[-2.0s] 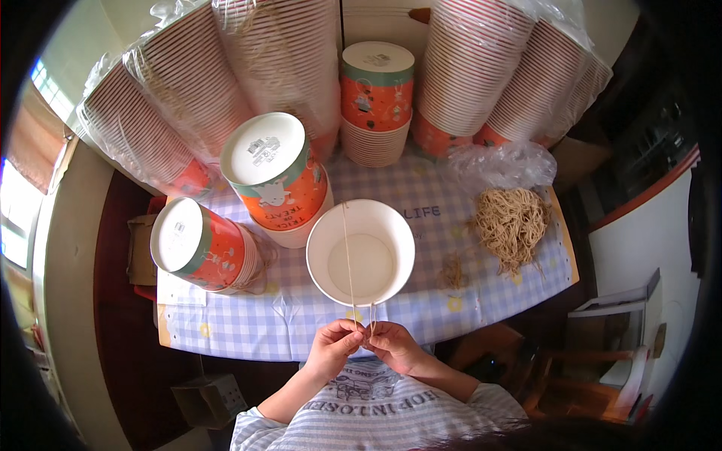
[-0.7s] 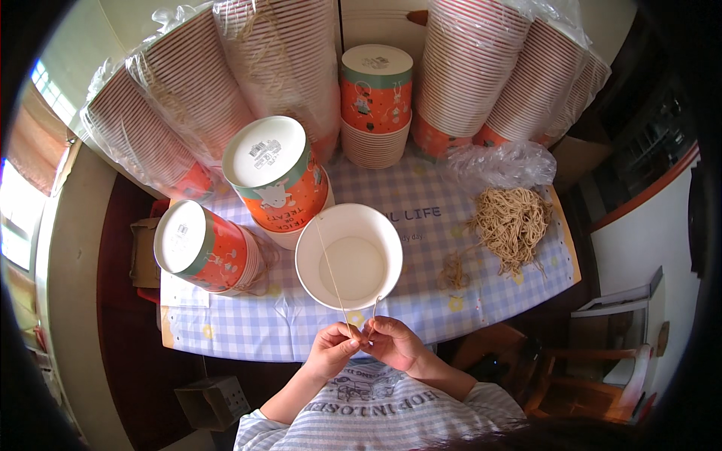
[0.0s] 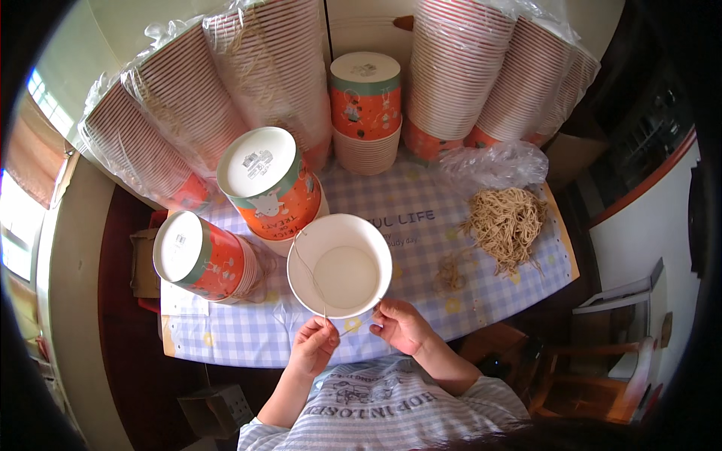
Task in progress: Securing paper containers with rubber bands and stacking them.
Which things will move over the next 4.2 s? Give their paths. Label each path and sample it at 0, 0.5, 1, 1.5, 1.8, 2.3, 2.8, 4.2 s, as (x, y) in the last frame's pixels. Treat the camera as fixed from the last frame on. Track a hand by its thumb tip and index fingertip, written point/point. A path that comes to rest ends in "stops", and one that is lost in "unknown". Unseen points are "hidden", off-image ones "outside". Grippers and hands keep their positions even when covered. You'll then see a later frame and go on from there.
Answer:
orange paper bucket: (340, 265) (348, 262) (349, 263) (348, 263) (349, 262) (351, 257) (334, 279) (163, 262)
piece of twine: (317, 289) (319, 294) (324, 292) (324, 291) (324, 290) (299, 294) (294, 282) hidden
left hand: (325, 328)/(326, 328) (367, 329)/(367, 318) (367, 324)/(367, 322) (368, 326)/(366, 329) (367, 331)/(369, 331) (330, 328)/(326, 330) (321, 317)/(322, 303) (142, 258)/(152, 245)
right hand: (384, 304)/(379, 305) (376, 314)/(369, 310) (369, 317)/(364, 310) (370, 312)/(365, 307) (372, 312)/(367, 309) (390, 294)/(391, 291) (359, 334)/(356, 303) (240, 289)/(224, 197)

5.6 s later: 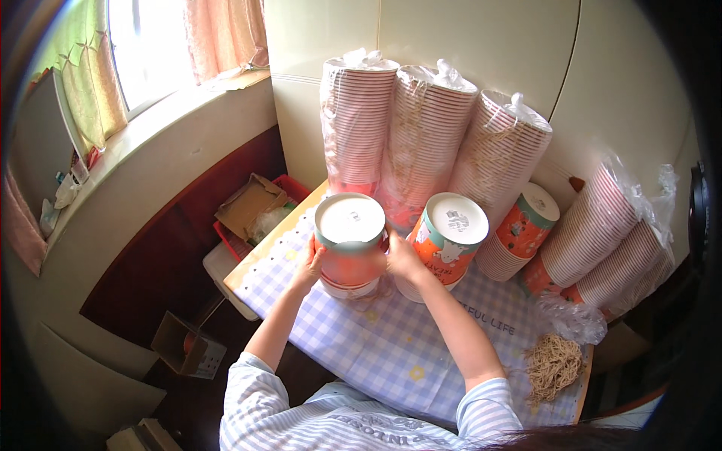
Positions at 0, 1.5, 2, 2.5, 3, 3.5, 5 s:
orange paper bucket: (449, 237) (449, 237) (449, 237) (446, 237) (445, 237) (449, 231) (483, 309)
left hand: (321, 246)/(321, 230) (331, 257)/(318, 241) (331, 280)/(310, 265) (411, 303)/(409, 279) (412, 297)/(412, 280) (411, 298)/(413, 280) (468, 327)/(470, 308)
right hand: (358, 255)/(379, 220) (365, 261)/(382, 220) (388, 295)/(397, 267) (444, 250)/(455, 239) (451, 243)/(453, 243) (455, 235)/(456, 234) (514, 322)/(514, 318)

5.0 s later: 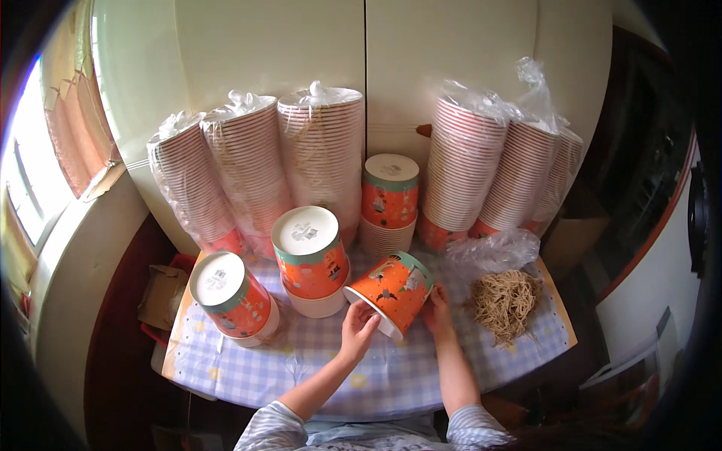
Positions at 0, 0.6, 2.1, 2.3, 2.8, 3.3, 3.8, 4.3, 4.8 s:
orange paper bucket: (390, 293) (380, 297) (380, 299) (382, 297) (384, 299) (382, 300) (379, 299) (372, 298) (372, 298)
piece of twine: (446, 344) (446, 344) (446, 344) (446, 344) (446, 344) (445, 349) (438, 342) (433, 342) (395, 345)
left hand: (380, 318)/(372, 300) (382, 335)/(377, 316) (355, 323)/(349, 307) (357, 320)/(348, 307) (352, 315)/(348, 318) (348, 317)/(342, 313) (348, 315)/(338, 308) (364, 337)/(356, 330) (394, 356)/(395, 355)
right hand: (434, 287)/(431, 283) (415, 302)/(423, 279) (413, 312)/(420, 296) (414, 308)/(422, 293) (441, 312)/(443, 309) (444, 343)/(447, 338) (431, 327)/(432, 325) (421, 331)/(424, 330) (404, 357)/(405, 353)

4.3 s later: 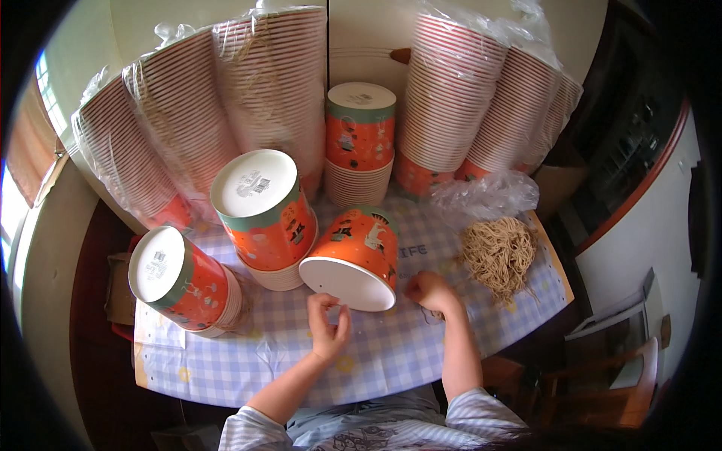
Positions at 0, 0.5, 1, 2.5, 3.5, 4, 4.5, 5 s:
piece of twine: (429, 310) (386, 323) (383, 319) (425, 300) (372, 291) (371, 282) stops
left hand: (344, 309)/(333, 303) (382, 329)/(382, 326) (381, 329)/(382, 328) (349, 306)/(352, 309) (369, 287)/(363, 282) (360, 291)/(361, 283) (352, 295)/(357, 279) (352, 292)/(353, 282)
right hand: (407, 293)/(410, 291) (394, 329)/(394, 324) (394, 332)/(395, 326) (501, 247)/(511, 254) (380, 289)/(380, 280) (385, 285)/(383, 277) (382, 286)/(382, 276) (378, 288)/(379, 278)

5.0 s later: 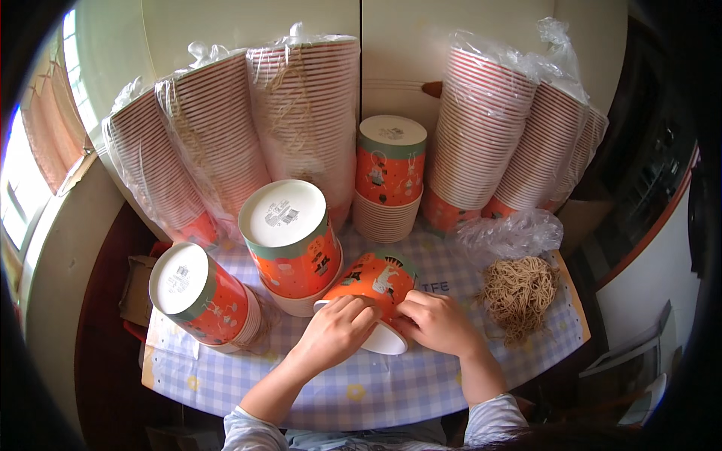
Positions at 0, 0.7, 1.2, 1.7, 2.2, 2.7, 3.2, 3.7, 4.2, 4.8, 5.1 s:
orange paper bucket: (369, 295) (367, 300) (369, 297) (333, 335) (334, 323) (333, 331) stops
piece of twine: (390, 318) (391, 326) (396, 321) (386, 337) (385, 337) (384, 345) (396, 344) (420, 319) (382, 343) (383, 334) (385, 330)
left hand: (373, 325)/(374, 316) (374, 331)/(372, 326) (391, 329)/(394, 322) (378, 348)/(376, 344) (374, 349)/(373, 345) (365, 342)/(372, 347) (376, 345)/(382, 336) (377, 345)/(376, 341) stops
right hand: (399, 324)/(401, 314) (398, 321)/(401, 310) (400, 312)/(408, 305) (391, 342)/(389, 331) (388, 330)/(395, 313) (379, 332)/(389, 323) (412, 350)/(408, 339) (461, 286)/(464, 270) (402, 336)/(397, 309) (402, 329)/(390, 328) (389, 338)/(383, 327)

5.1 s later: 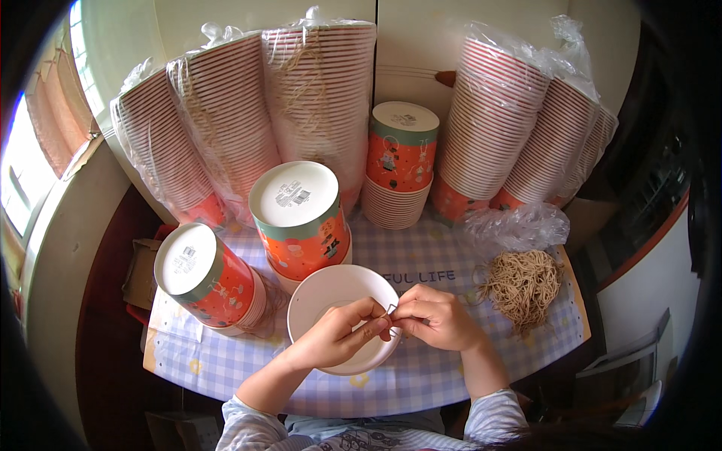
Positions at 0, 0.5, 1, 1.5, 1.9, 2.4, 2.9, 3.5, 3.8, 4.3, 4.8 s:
left hand: (384, 324)/(384, 324) (379, 325)/(373, 323) (380, 328)/(373, 316) (376, 322)/(373, 310) (385, 330)/(385, 321) (374, 324)/(376, 317) (381, 324)/(382, 316) (380, 327)/(379, 317) (382, 328)/(384, 305) (383, 335)/(383, 305) (391, 339)/(391, 316)
right hand: (395, 323)/(390, 313) (397, 345)/(397, 342) (383, 334)/(390, 321) (390, 321)/(397, 304) (390, 321)/(397, 302) (391, 322)/(397, 307) (390, 324)/(397, 308) (393, 316)/(396, 305) (395, 316)/(397, 303) (396, 329)/(391, 318) (395, 325)/(396, 319)

